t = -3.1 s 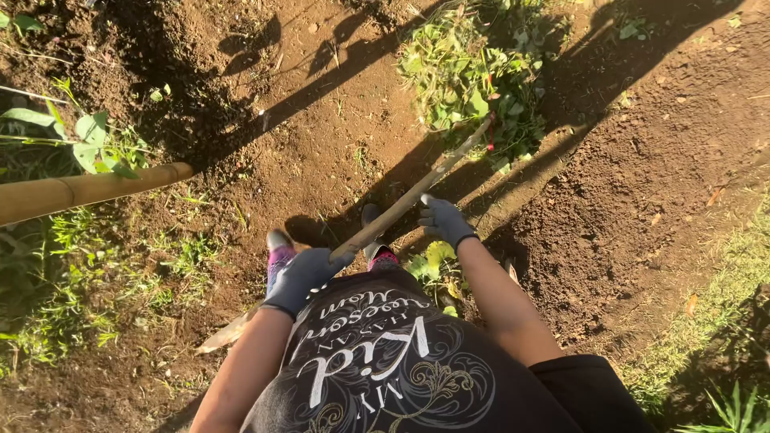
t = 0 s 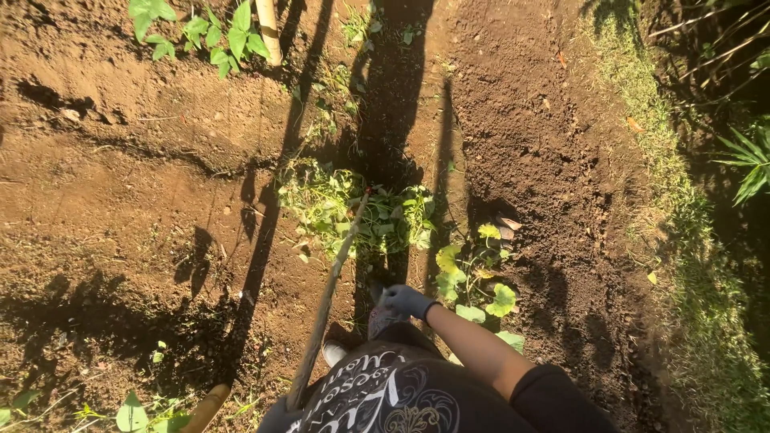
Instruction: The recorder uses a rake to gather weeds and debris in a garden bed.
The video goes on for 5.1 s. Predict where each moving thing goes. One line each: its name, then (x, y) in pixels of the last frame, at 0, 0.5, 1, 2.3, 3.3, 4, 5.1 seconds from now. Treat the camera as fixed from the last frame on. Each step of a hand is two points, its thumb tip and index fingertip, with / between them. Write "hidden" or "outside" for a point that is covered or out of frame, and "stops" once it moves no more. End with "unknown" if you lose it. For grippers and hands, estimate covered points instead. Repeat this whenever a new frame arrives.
red-headed rake with wooden handle: (325, 307) (333, 301) (342, 296) (342, 407) (262, 341) outside outside
pile of leafy green weeds: (355, 214) (355, 214) (355, 214) (329, 265) (302, 280) (305, 345) (351, 278)
right hand: (381, 302)/(382, 298) (413, 291)/(414, 289) (436, 287)/(436, 286) (337, 370)/(343, 376) (249, 344)/(259, 331) outside/(250, 422) outside

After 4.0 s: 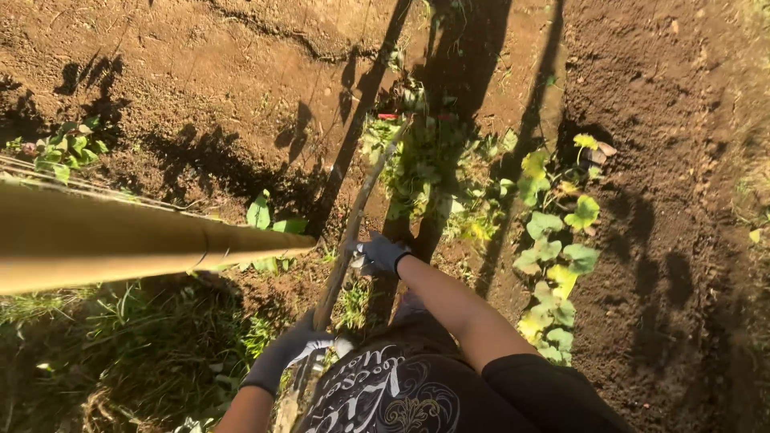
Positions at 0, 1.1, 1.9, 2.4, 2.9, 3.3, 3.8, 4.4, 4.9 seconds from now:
red-headed rake with wooden handle: (350, 241) (385, 269) (326, 401) outside outside outside outside outside outside
pile of leafy green weeds: (427, 168) (431, 197) stops
clump of grassy weeds and debris: hidden hidden hidden hidden hidden (334, 430) outside outside outside
left hand: (335, 341)/(323, 314) (347, 354)/(341, 330) outside outside outside outside outside outside outside
right hand: (354, 247)/(365, 236) (396, 282)/(391, 280) (360, 417)/(360, 411) outside outside outside outside outside outside

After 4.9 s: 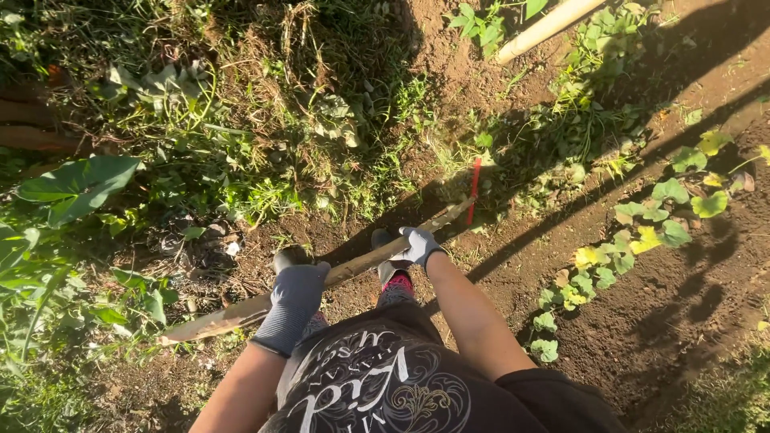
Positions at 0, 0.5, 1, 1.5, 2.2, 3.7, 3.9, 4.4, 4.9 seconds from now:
red-headed rake with wooden handle: (355, 266) (276, 285) (219, 282) (96, 297) (57, 214) (172, 213) (168, 243) (30, 282) outside
clump of grassy weeds and debris: (457, 162) (369, 187) (317, 193) (187, 190) (183, 206) (239, 87) (213, 87) (25, 143) (269, 110)
left hand: (319, 272)/(299, 268) (210, 305)/(212, 304) (150, 297)/(156, 297) (1, 424)/(1, 395) (83, 404)/(60, 388) (7, 320)/(12, 305) (18, 344)/(30, 323) outside outside
right hand: (402, 227)/(400, 229) (328, 242)/(329, 248) (289, 236)/(291, 236) (88, 254)/(167, 214) (5, 278)/(54, 248) (211, 182)/(232, 201) (194, 211)/(221, 197) (55, 225)/(83, 230) outside

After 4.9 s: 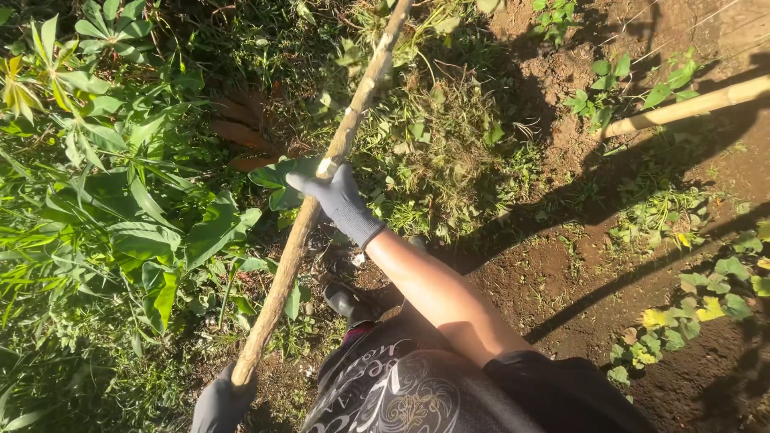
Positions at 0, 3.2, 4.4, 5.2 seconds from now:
red-headed rake with wooden handle: (322, 180) (451, 258) (639, 344) (652, 383)
right hand: (294, 178)/(322, 173) (454, 245)/(451, 244) (620, 355)/(603, 352) (607, 425)/(606, 426)

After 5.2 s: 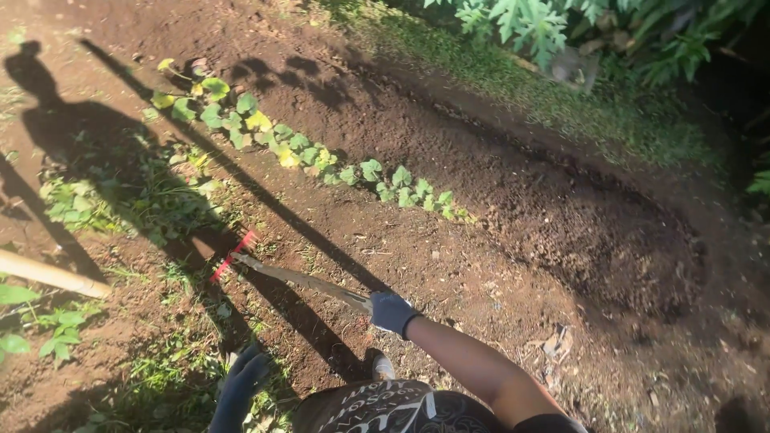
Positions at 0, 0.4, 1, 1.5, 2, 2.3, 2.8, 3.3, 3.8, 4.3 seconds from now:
red-headed rake with wooden handle: (315, 284) (310, 261) (282, 202) (261, 163) (221, 109) (179, 100) (35, 98) (78, 109) (172, 120) (178, 111)
pile of leafy green weeds: (126, 192) (126, 192) (126, 192) (126, 192) (126, 192) (126, 192) (126, 192) (51, 129) (110, 146) (126, 137)
left hand: (259, 359)/(258, 349) (259, 351)/(257, 344) (278, 223)/(271, 199) (274, 187)/(274, 178) (241, 125)/(236, 123) (198, 104)/(197, 104) (63, 113)/(60, 106) (121, 128)/(118, 111) (202, 131)/(202, 114) (212, 126)/(217, 123)
right hand: (373, 312)/(375, 306) (380, 280)/(386, 277) (364, 191)/(368, 195) (319, 128)/(326, 133) (293, 55)/(285, 49) (264, 73)/(270, 67) (82, 86)/(96, 99) (111, 91)/(128, 111) (235, 105)/(246, 118) (227, 97)/(242, 108)

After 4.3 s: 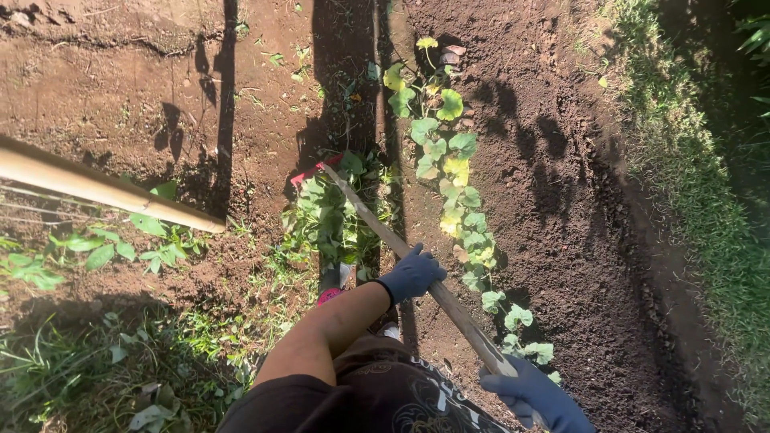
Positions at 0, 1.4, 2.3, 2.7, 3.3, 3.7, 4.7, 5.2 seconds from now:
red-headed rake with wooden handle: (409, 256) (370, 185) (431, 249) (388, 79) (386, 116) (406, 207) (319, 380) outside
pile of leafy green weeds: (337, 216) (325, 174) (344, 214) (343, 211) (343, 211) (343, 211) (337, 246) (311, 298)
left hand: (427, 278)/(434, 280) (377, 215)/(393, 202) (442, 269)/(451, 273) (371, 144)/(382, 119) (333, 206)/(339, 193) (429, 238)/(406, 227) (317, 419)/(306, 399) outside
right hand: (483, 375)/(484, 373) (402, 263)/(400, 276) (498, 395)/(496, 393) (398, 161)/(402, 166) (416, 186)/(403, 205) (432, 268)/(417, 291) (431, 357)/(420, 366) outside

